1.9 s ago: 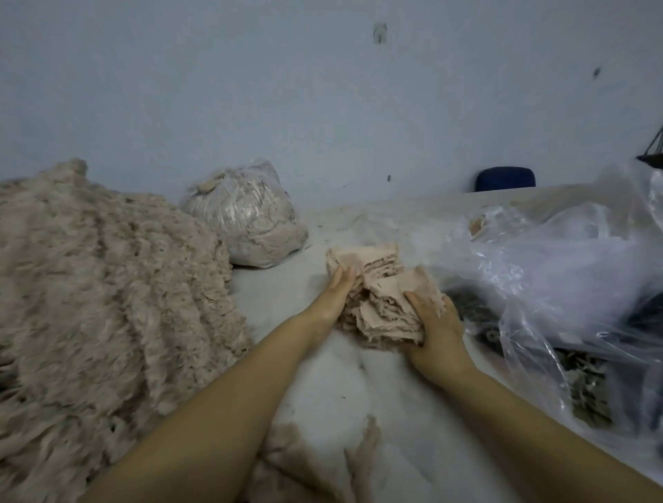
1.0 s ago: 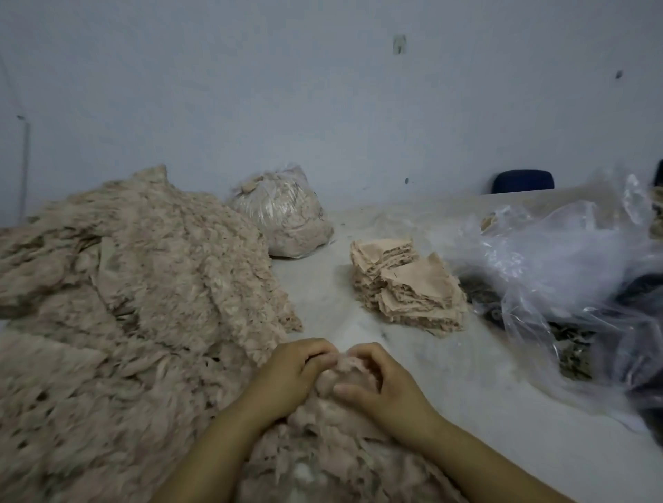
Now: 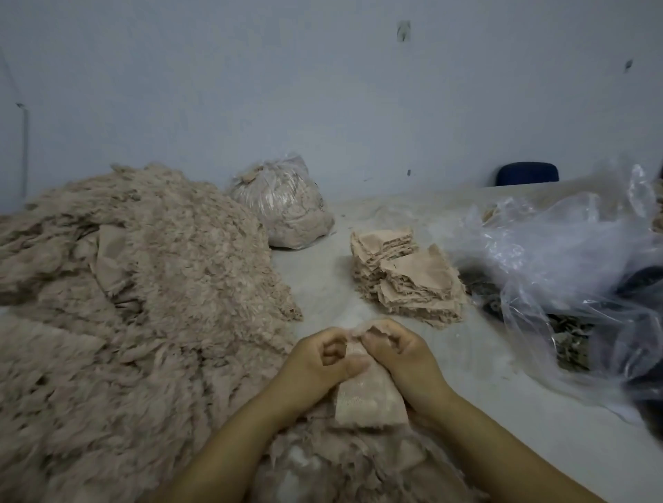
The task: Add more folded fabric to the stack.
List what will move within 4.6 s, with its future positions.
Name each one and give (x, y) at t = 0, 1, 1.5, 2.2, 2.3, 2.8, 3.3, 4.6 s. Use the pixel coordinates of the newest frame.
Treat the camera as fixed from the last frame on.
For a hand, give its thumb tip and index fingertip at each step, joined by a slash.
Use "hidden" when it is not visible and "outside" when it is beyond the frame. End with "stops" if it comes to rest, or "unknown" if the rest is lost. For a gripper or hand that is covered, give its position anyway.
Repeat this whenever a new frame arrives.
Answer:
beige fabric piece: (369, 392) (360, 355) stops
beige fabric piece: hidden hidden hidden (329, 367) (323, 373) (346, 371) (340, 354) (342, 334)
left hand: (369, 359)/(364, 346) (333, 336)/(334, 335) (318, 380)/(328, 360) (305, 340)/(293, 354) (311, 338)/(297, 360) (321, 326)/(306, 346) (267, 343)/(287, 347) (326, 315)/(338, 314)
right hand: (359, 336)/(353, 337) (371, 341)/(378, 322) (349, 400)/(351, 403) (352, 359)/(360, 348) (333, 374)/(334, 347) (331, 354)/(349, 366) (370, 333)/(375, 348) (357, 337)/(360, 333)

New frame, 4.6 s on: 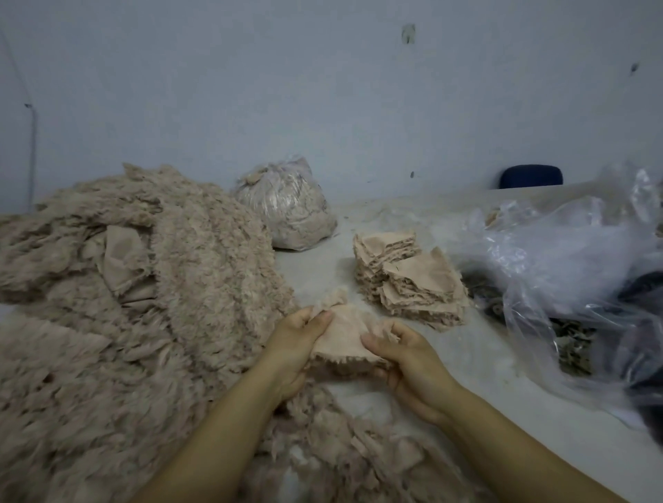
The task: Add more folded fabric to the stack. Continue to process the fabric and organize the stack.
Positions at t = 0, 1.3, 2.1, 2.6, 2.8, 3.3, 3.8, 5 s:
large ruffled beige fabric: (155, 337) (155, 337) (155, 337) (155, 337) (155, 337) (154, 344) (151, 352) (143, 359)
beige fabric piece: (344, 335) (396, 291) (336, 317) (341, 317) (343, 338) stops
left hand: (329, 315)/(341, 315) (336, 332)/(334, 336) (337, 309)/(341, 299) (338, 322)/(345, 297) (330, 337)/(336, 312) (284, 378)/(296, 368) (234, 342)/(253, 338) (284, 361)/(311, 337)
right hand: (359, 337)/(362, 334) (389, 284)/(387, 260) (370, 304)/(373, 304) (346, 310)/(357, 322) (360, 326)/(377, 335) (353, 359)/(358, 361) (346, 384)/(352, 387) (324, 368)/(329, 383)

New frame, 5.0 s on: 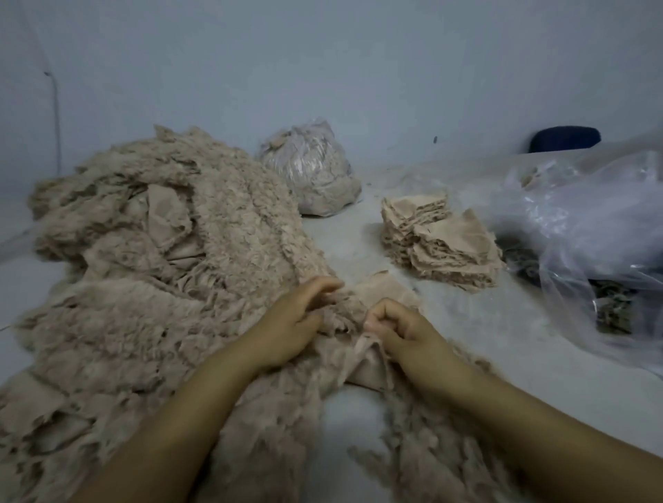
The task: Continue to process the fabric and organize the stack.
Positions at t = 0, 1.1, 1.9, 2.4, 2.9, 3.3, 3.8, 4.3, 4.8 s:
large ruffled beige fabric: (192, 311) (194, 302) (196, 300) stops
beige fabric piece: (365, 353) (387, 307) (425, 332) (394, 303) (402, 309) (391, 303) (392, 296) (385, 300) (389, 296)
beige fabric piece: hidden hidden (344, 359) (351, 373) stops
left hand: (322, 316)/(348, 294) (343, 343)/(293, 338) (385, 314)/(377, 322) (366, 268)/(379, 279) (399, 308)/(396, 303) (369, 268)/(367, 290) (382, 267)/(371, 281) (378, 268)/(369, 282) (361, 337)/(358, 332)
right hand: (363, 321)/(370, 334) (415, 285)/(426, 297) (416, 297)/(424, 295) (405, 301)/(424, 313) (423, 299)/(438, 300) (405, 300)/(407, 300) (409, 292)/(414, 270) (387, 309)/(377, 289) (384, 319)/(377, 296)

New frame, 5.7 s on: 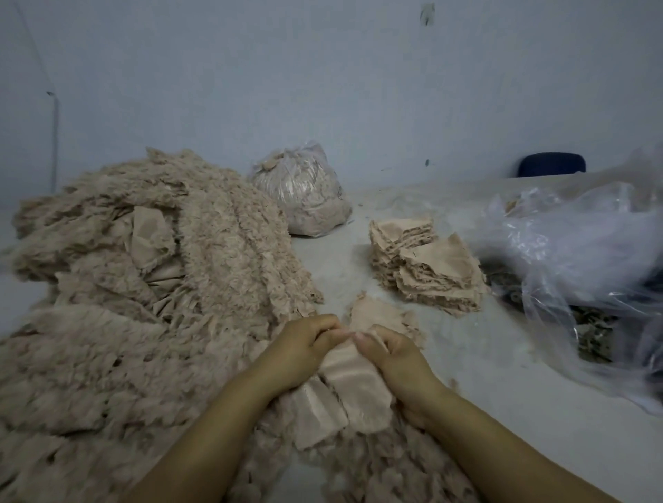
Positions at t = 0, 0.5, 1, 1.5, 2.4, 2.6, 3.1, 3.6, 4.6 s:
beige fabric piece: (358, 386) (377, 366) (367, 375) (358, 353) (342, 297) (378, 297) (384, 318) (376, 317) (376, 317)
left hand: (345, 329)/(338, 349) (379, 363)/(363, 326) (378, 342)/(360, 354) (347, 315)/(354, 324) (338, 252)/(337, 272) (380, 247)/(380, 267) (363, 293)/(351, 288) (290, 384)/(301, 374) (333, 348)/(309, 366)
right hand: (349, 334)/(356, 350) (361, 322)/(355, 331) (357, 327)/(366, 344) (358, 328)/(357, 341) (377, 376)/(387, 388) (388, 298)/(382, 317) (405, 318)/(407, 315) (304, 394)/(320, 392) (370, 325)/(374, 333)

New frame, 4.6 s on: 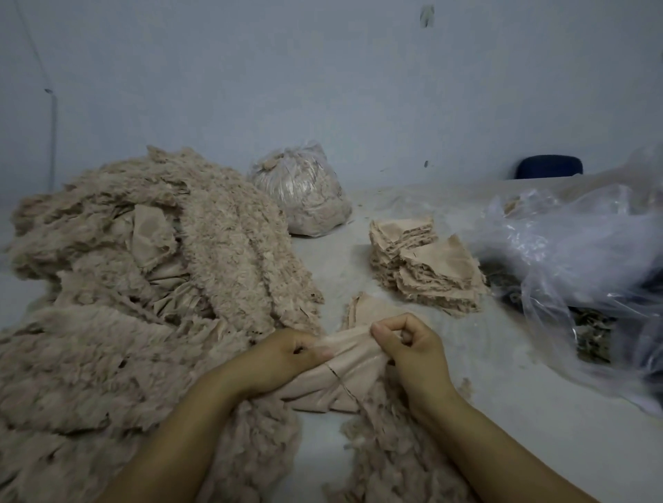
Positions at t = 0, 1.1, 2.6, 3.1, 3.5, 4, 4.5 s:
beige fabric piece: (357, 360) (407, 335) (392, 328) (389, 353) (442, 327) (388, 293) (384, 313)
beige fabric piece: (316, 389) (325, 393) (321, 422) (321, 422) (321, 422) (321, 422) (314, 420)
left hand: (334, 348)/(310, 365) (328, 322)/(321, 342) (332, 296)/(344, 322) (365, 320)/(362, 346) (321, 291)/(318, 323) (362, 273)/(361, 290) (337, 368)/(340, 372)
right hand: (371, 325)/(375, 333) (411, 305)/(407, 299) (391, 315)/(381, 312) (393, 312)/(392, 327) (455, 276)/(453, 295) (402, 266)/(421, 293) (347, 382)/(340, 382)

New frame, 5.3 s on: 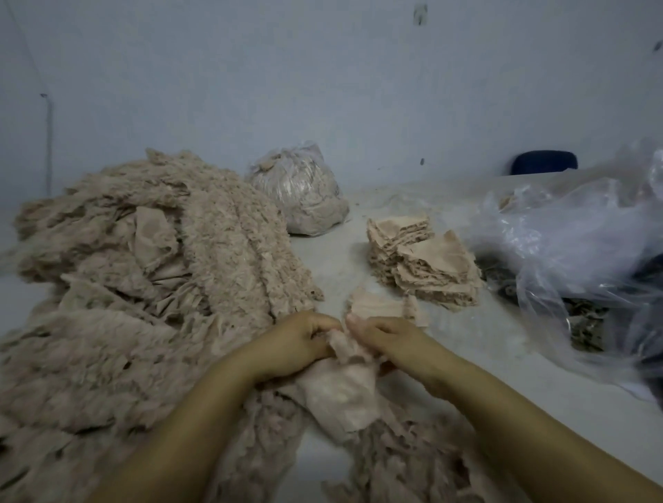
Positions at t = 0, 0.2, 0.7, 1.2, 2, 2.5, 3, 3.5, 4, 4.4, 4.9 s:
beige fabric piece: (342, 392) (349, 367) (371, 361) (393, 361) (363, 351) (375, 343) (378, 316) (385, 318) stops
left hand: (346, 341)/(346, 350) (341, 322)/(331, 339) (336, 312)/(331, 335) (376, 343)/(364, 360) (341, 308)/(348, 318) (349, 345)/(369, 322) (365, 333)/(354, 286) (300, 404)/(316, 372) (305, 343)/(315, 349) (329, 328)/(328, 344) (317, 343)/(309, 350)
right hand: (338, 323)/(360, 352) (360, 317)/(376, 340) (380, 311)/(382, 329) (417, 297)/(407, 312) (426, 294)/(413, 323) (385, 313)/(394, 317) (396, 293)/(403, 295) (360, 376)/(354, 373) (329, 415)/(341, 402) (333, 366)/(354, 381) (428, 366)/(444, 364)

